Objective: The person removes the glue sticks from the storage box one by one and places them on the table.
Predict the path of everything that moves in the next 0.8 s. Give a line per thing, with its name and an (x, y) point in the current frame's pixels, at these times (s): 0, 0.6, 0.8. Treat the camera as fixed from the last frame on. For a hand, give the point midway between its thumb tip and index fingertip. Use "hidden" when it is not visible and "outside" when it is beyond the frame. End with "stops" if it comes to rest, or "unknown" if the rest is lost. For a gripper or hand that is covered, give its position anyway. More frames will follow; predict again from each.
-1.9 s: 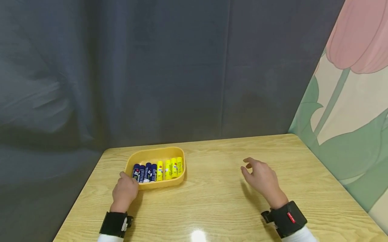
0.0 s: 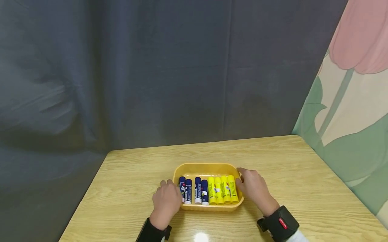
left hand: (179, 188) (179, 180) (180, 180)

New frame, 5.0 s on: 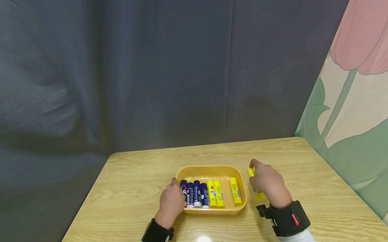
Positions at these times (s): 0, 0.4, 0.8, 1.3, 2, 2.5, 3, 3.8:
yellow glue stick: (255, 183) (256, 186) (254, 188) (253, 188) (252, 187) (249, 189) stops
right hand: (256, 174) (258, 176) (256, 178) (254, 180) (256, 176) (256, 170) (245, 177) (227, 190)

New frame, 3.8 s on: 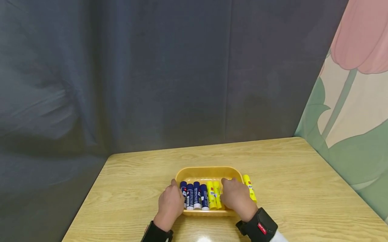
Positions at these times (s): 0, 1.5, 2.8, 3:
right hand: (227, 191) (230, 184) (233, 172) (238, 170)

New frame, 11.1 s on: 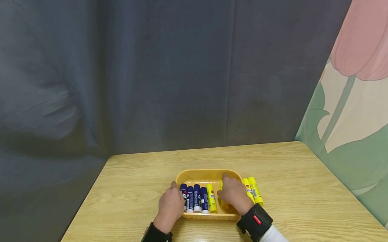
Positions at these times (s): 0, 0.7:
yellow glue stick: (222, 192) (241, 173)
right hand: (225, 184) (243, 166)

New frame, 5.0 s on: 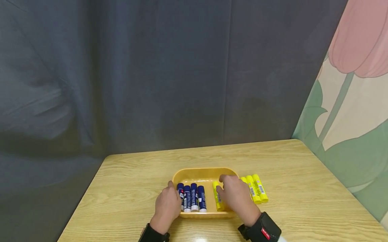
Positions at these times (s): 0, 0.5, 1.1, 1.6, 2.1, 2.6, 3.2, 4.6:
yellow glue stick: (218, 196) (215, 193) hidden hidden (215, 186) (225, 180) (250, 173) (270, 186)
right hand: (222, 185) (218, 190) (219, 184) (219, 182) (219, 183) (226, 173) (250, 166) (271, 177)

